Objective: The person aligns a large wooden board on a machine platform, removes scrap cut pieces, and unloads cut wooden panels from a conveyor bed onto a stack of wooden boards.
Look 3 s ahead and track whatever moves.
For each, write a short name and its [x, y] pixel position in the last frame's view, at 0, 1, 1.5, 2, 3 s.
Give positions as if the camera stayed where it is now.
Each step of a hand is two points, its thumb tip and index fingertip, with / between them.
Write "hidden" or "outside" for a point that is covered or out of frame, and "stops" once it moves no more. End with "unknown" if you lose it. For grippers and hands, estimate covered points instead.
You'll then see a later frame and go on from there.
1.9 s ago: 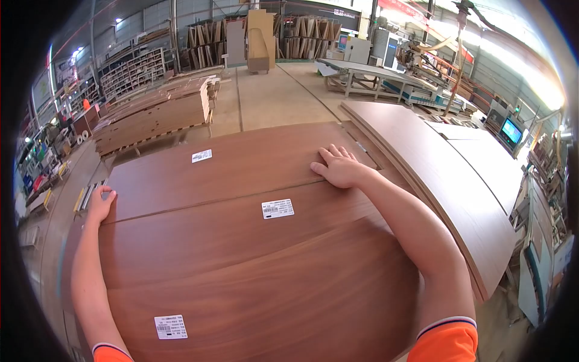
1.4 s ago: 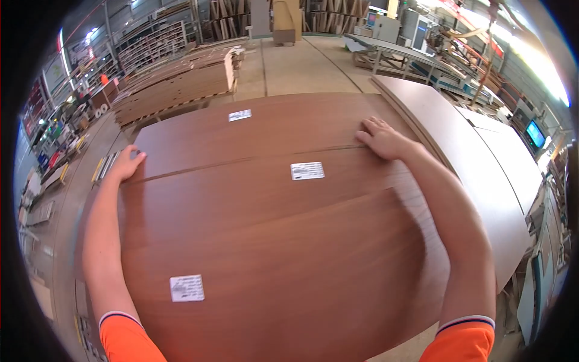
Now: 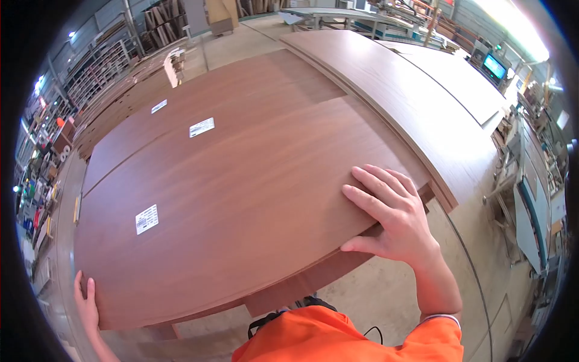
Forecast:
large brown wooden board: [240, 217] [223, 219] [455, 149] stops
left hand: [86, 285]/[79, 276] [133, 279]/[118, 267] [450, 267]/[443, 259] [405, 264]/[402, 267] [520, 182]/[520, 180]
right hand: [341, 241]/[348, 188] [375, 291]/[374, 273] [446, 275]/[446, 271] [488, 265]/[487, 264] [524, 204]/[523, 204]

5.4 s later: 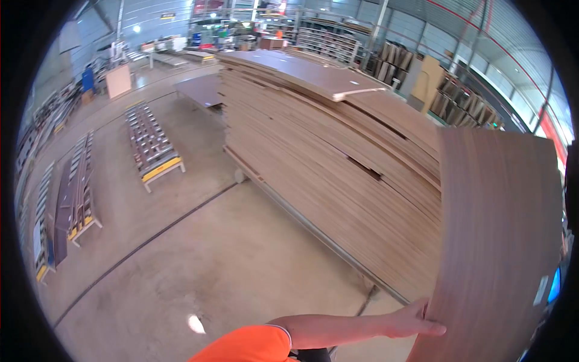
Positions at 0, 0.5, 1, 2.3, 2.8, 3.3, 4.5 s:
wooden panel with purple sticker: hidden hidden [296, 63] [302, 68] [276, 59] [290, 66] [333, 98]

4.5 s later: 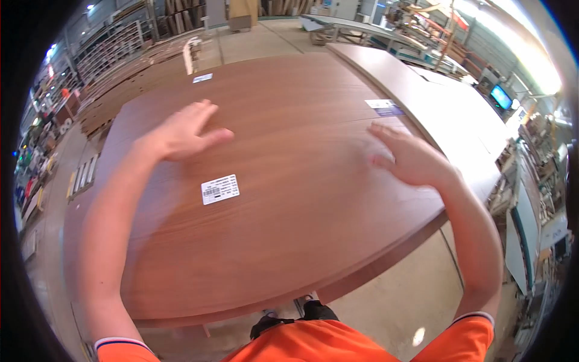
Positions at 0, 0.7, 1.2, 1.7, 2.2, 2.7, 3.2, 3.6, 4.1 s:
left hand: [238, 125]/[218, 97] [505, 263]/[503, 251] [450, 256]/[445, 253] [509, 241]/[507, 240] [522, 235]/[521, 234] [537, 247]/[536, 246] [536, 251]/[535, 246] [531, 254]/[529, 252] [530, 259]/[529, 260]
right hand: [391, 149]/[388, 126] [490, 272]/[491, 271] [489, 284]/[486, 285] [472, 309]/[467, 313] [529, 262]/[528, 263] [540, 256]/[540, 257] [538, 256]/[538, 257] [536, 261]/[535, 264] [534, 261]/[534, 264]

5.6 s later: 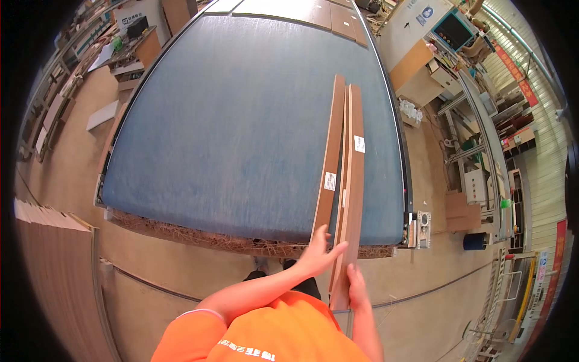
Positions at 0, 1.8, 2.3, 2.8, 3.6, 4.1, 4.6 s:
narrow wooden strip: [356, 186] hidden outside hidden hidden hidden hidden

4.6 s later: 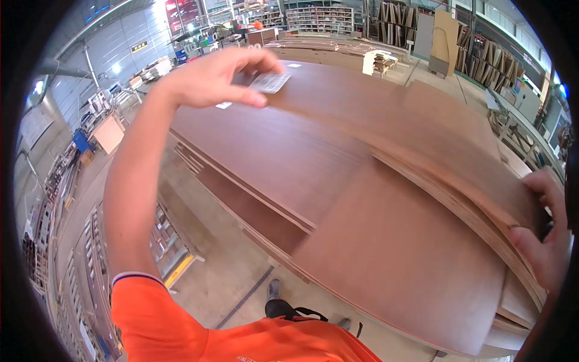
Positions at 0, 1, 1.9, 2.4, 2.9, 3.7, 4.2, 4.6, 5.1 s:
narrow wooden strip: [371, 113] [262, 190] [243, 171] [286, 173] [273, 208] [250, 226] [235, 212] [251, 229] [231, 207]
narrow wooden strip: [443, 190] [443, 190] [325, 140] [273, 124] [280, 169] [272, 197] [252, 186] [264, 203] [244, 186]
narrow wooden strip: [478, 202] [478, 202] [478, 202] [478, 202] [478, 202] [478, 202] [435, 164] [295, 143] [183, 138]
left hand: [264, 106]/[280, 74] [197, 146]/[212, 128] [183, 169]/[191, 154] [197, 180]/[203, 172] [190, 157]/[191, 132] [183, 169]/[208, 141] [185, 155]/[205, 128] [172, 213]/[188, 179] [141, 208]/[152, 178]
right hand: [513, 233]/[522, 185] [274, 180]/[284, 151] [309, 120]/[303, 104] [220, 128]/[225, 123] [198, 164]/[209, 129] [220, 183]/[243, 133] [375, 139]/[378, 123] [275, 155]/[286, 125] [157, 137]/[163, 126]

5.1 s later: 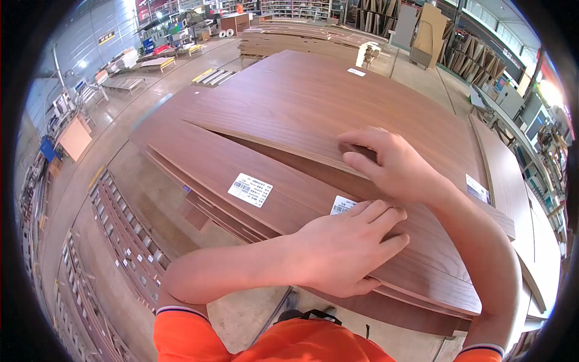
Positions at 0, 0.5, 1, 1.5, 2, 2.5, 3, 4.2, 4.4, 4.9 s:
narrow wooden strip: [294, 217] [348, 224] [310, 231] stops
narrow wooden strip: [312, 193] [372, 203] [325, 202] stops
narrow wooden strip: [335, 154] [449, 169] [339, 182] stops
narrow wooden strip: [524, 217] [524, 217] [524, 217] [521, 190] [381, 128] [394, 152] [345, 165] stops
narrow wooden strip: [528, 207] [528, 207] [528, 207] [528, 207] [528, 207] [528, 207] [528, 207] [407, 119] [479, 151] [442, 114]
left hand: [373, 280]/[402, 236] [446, 229]/[456, 191] [425, 199]/[436, 138] [407, 205]/[424, 146] [402, 267]/[416, 196] [399, 247]/[406, 180] [439, 178]/[432, 106] [406, 202]/[392, 145] [446, 212]/[439, 161] [414, 166]/[398, 119]
right hand: [349, 159]/[345, 139] [415, 150]/[405, 141] [475, 137]/[467, 124] [513, 200]/[512, 180] [450, 173]/[445, 152] [435, 178]/[425, 166] [514, 142]/[509, 124] [403, 132]/[400, 132] [456, 152]/[448, 148] [415, 114]/[410, 113]

